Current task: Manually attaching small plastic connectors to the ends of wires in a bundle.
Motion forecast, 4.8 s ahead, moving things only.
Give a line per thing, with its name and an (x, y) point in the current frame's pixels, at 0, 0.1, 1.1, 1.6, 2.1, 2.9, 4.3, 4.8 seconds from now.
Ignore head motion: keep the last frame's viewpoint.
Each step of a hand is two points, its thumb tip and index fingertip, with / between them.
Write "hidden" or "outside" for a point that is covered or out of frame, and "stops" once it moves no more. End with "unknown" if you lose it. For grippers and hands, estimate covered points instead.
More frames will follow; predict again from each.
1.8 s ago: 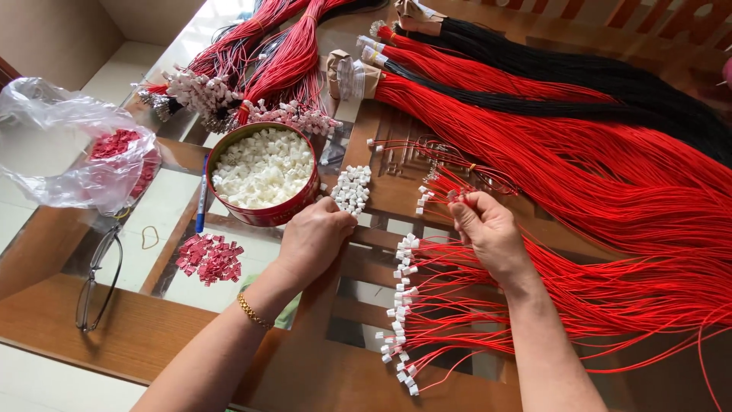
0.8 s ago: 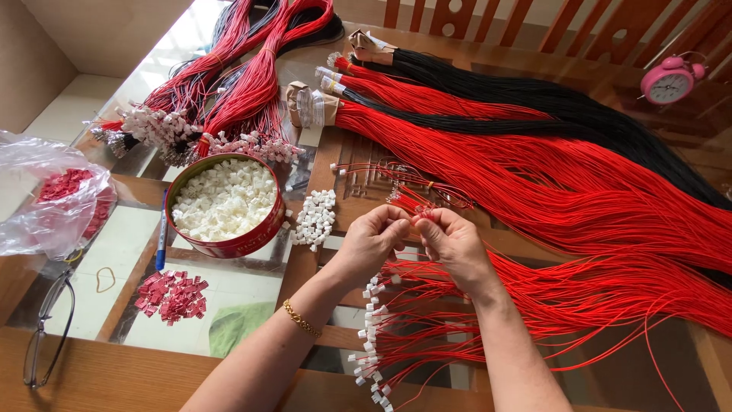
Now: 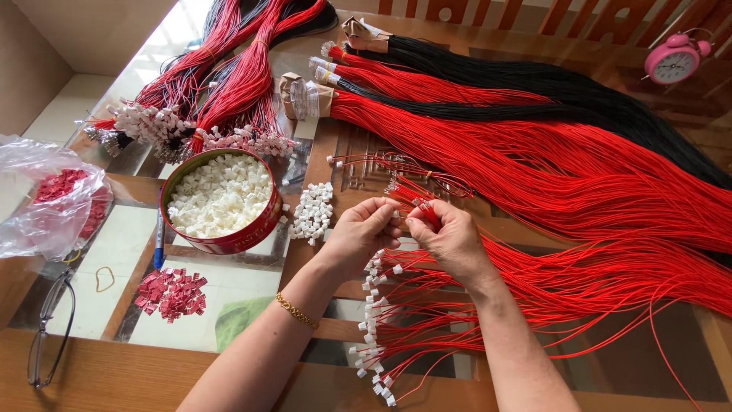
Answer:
left hand: (388, 202)/(399, 203) (389, 203)/(399, 203) (342, 260)/(328, 255) (336, 237)/(327, 229) (395, 210)/(401, 199) (395, 211)/(399, 202) (330, 225)/(326, 224) (408, 215)/(408, 212)
right hand: (406, 226)/(408, 221) (407, 226)/(408, 222) (428, 200)/(416, 206) (413, 217)/(418, 214) (412, 212)/(413, 219) (410, 224)/(411, 224) (416, 212)/(422, 210) (409, 222)/(412, 220)

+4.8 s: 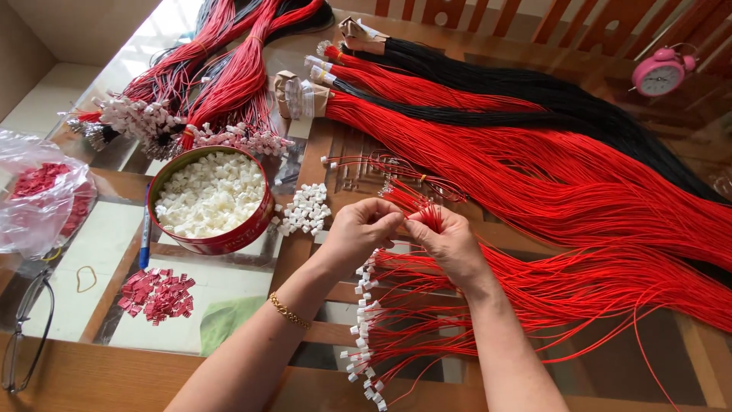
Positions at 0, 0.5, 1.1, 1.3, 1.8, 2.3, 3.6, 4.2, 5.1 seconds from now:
left hand: (402, 216)/(401, 213) (402, 214)/(402, 211) (390, 215)/(394, 200) (393, 216)/(396, 201) (392, 220)/(393, 203) (396, 226)/(398, 211) (330, 227)/(325, 225) (399, 215)/(399, 213) (391, 217)/(397, 200)
right hand: (403, 224)/(406, 222) (413, 209)/(413, 218) (405, 217)/(405, 215) (404, 219)/(402, 219) (406, 224)/(406, 227) (405, 229)/(406, 230) (410, 212)/(413, 211) (411, 212)/(411, 213) (405, 224)/(408, 227)

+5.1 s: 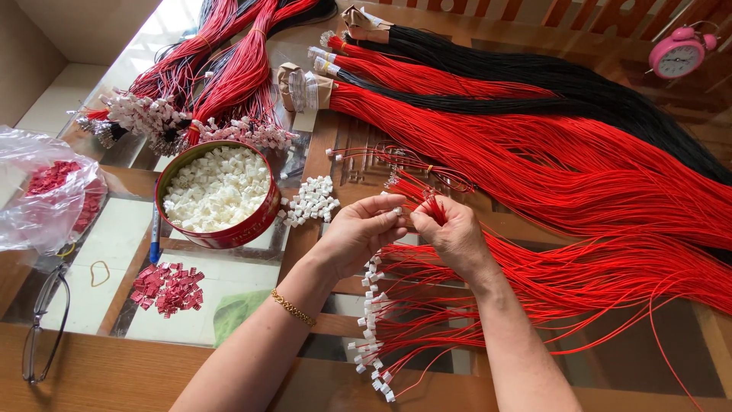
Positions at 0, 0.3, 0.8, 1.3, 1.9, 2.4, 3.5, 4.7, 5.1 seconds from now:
small bunch of red wires: (433, 209) (431, 211) (427, 212) (447, 194) (429, 206) (433, 208) (435, 209) (438, 206) (442, 203)
white plastic connector: hidden hidden hidden hidden hidden (393, 205) (398, 208) hidden (380, 225)
left hand: (395, 214)/(401, 196) (394, 214)/(401, 198) (400, 218)/(407, 202) (338, 241)/(331, 223) (352, 215)/(347, 211) (398, 209)/(401, 210) (391, 208)/(399, 196) (384, 234)/(392, 225) (338, 216)/(333, 203)
right hand: (410, 220)/(412, 224) (410, 222)/(414, 226) (408, 222)/(409, 224) (444, 189)/(428, 195) (420, 205)/(418, 211) (418, 205)/(415, 213) (414, 216)/(416, 225) (424, 206)/(411, 217) (432, 197)/(427, 202)

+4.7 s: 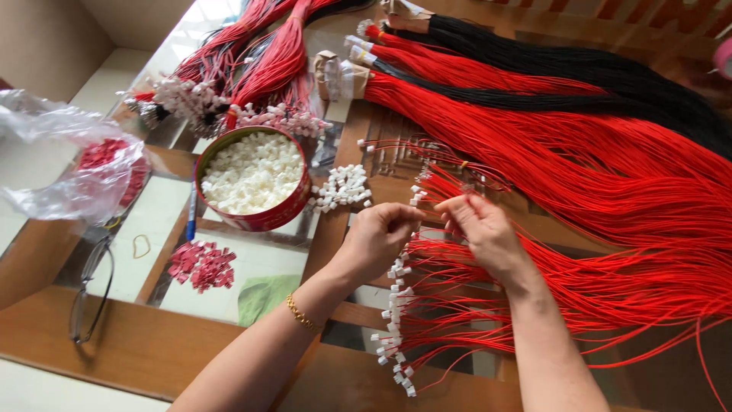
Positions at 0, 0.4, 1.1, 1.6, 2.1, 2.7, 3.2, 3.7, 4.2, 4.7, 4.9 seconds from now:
small bunch of red wires: (470, 200) (475, 197) (464, 202) (460, 199) (468, 200) (465, 200) (464, 204) (494, 191) (473, 201) stops
left hand: (412, 226)/(421, 218) (365, 206)/(361, 192) (429, 204)/(432, 194) (437, 201)/(437, 202) (430, 199)/(431, 185) (428, 201)/(433, 187) (433, 205)/(435, 194) (403, 256)/(410, 252) (365, 198)/(361, 191) (424, 199)/(428, 188) (431, 204)/(435, 190)
right hand: (455, 200)/(441, 211) (464, 190)/(459, 196) (443, 209)/(446, 206) (443, 203)/(444, 207) (449, 203)/(450, 206) (445, 208)/(448, 210) (444, 212)/(447, 213) (483, 184)/(462, 189) (447, 202)/(451, 202) stops

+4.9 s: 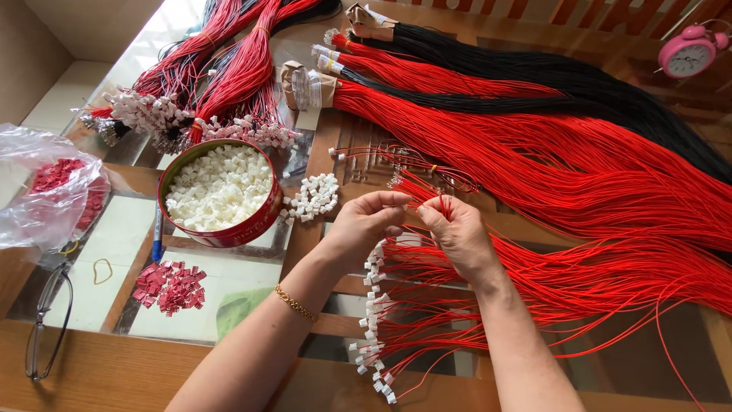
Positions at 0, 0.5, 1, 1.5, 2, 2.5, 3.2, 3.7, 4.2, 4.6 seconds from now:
small bunch of red wires: (441, 208) (442, 210) (442, 211) (430, 210) (430, 211) (445, 201) (439, 207) (434, 208) (435, 209) (423, 210)
left hand: (402, 210)/(406, 197) (401, 208)/(407, 198) (406, 208)/(406, 198) (402, 206)/(403, 198) (404, 209)/(406, 201) (367, 247)/(372, 234) (372, 204)/(371, 196) (398, 210)/(403, 196) (398, 210)/(404, 197) (399, 226)/(405, 215)
right hand: (419, 209)/(421, 213) (417, 213)/(419, 217) (417, 214)/(421, 221) (410, 210)/(409, 221) (413, 207)/(412, 218) (431, 197)/(428, 193) (417, 209)/(418, 210) (411, 214)/(412, 221) (414, 219)/(417, 225) (412, 212)/(408, 221)

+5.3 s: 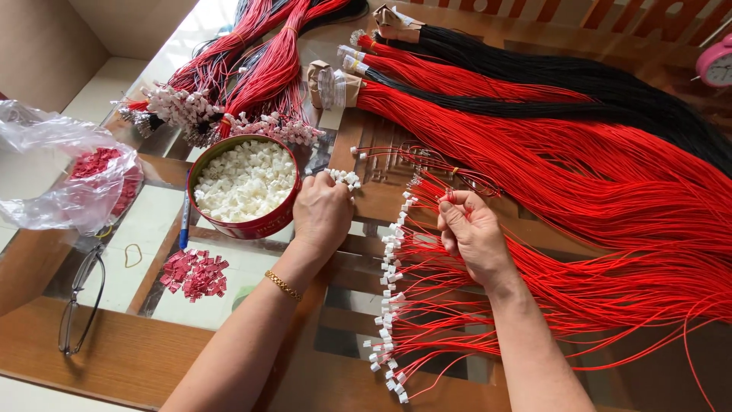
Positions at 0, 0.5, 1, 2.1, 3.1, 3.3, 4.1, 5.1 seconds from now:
small bunch of red wires: (451, 200) (452, 208) (454, 210) (458, 204) (471, 206) (473, 203) (464, 205) (457, 201)
left hand: (347, 202)/(342, 200) (406, 209)/(407, 200) (417, 200)/(426, 195) (416, 223)/(420, 220) (423, 205)/(426, 193) stops
right hand: (443, 200)/(440, 201) (431, 208)/(432, 210) (432, 211)/(433, 217) (447, 198)/(434, 207) (441, 205)/(447, 203) (442, 205)/(448, 202) (441, 206)/(442, 211) (444, 199)/(433, 208)

